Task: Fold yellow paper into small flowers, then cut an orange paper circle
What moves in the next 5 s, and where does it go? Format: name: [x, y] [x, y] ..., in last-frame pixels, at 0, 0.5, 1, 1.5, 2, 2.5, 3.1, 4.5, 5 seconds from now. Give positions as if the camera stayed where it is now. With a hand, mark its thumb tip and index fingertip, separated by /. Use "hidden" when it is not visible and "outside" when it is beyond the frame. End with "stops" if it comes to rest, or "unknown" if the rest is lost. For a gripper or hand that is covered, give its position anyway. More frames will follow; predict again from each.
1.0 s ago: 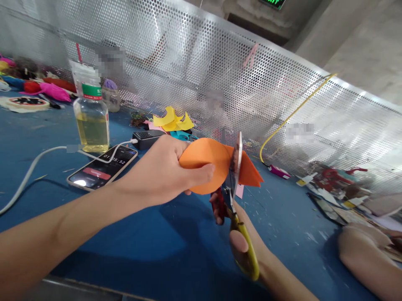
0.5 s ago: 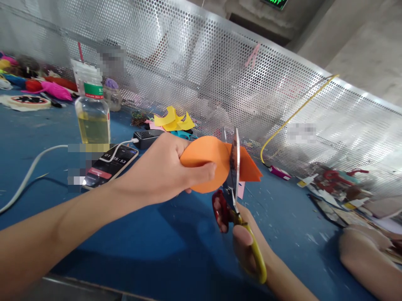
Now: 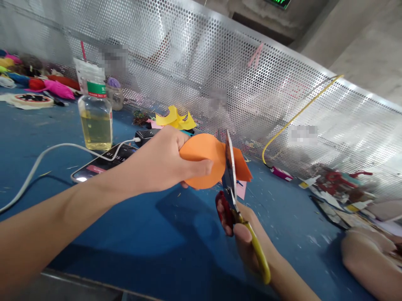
orange paper circle: [203, 161] [197, 160] [190, 160] [186, 159] [185, 160] [195, 168] [192, 172] [193, 173] [197, 172]
orange paper sheet with curved cutout: [241, 166] [232, 167] [166, 186] [180, 213] stops
left hand: [209, 164]/[185, 170] [201, 165]/[182, 168] [192, 166]/[170, 161] [185, 166]/[162, 153] [186, 165]/[164, 160] [204, 174]/[186, 177] [200, 177]/[185, 180] [198, 177]/[180, 177] [204, 177]/[183, 177]
right hand: [245, 228]/[219, 214] [238, 225]/[219, 217] [234, 224]/[222, 222] [231, 227]/[224, 225] unknown

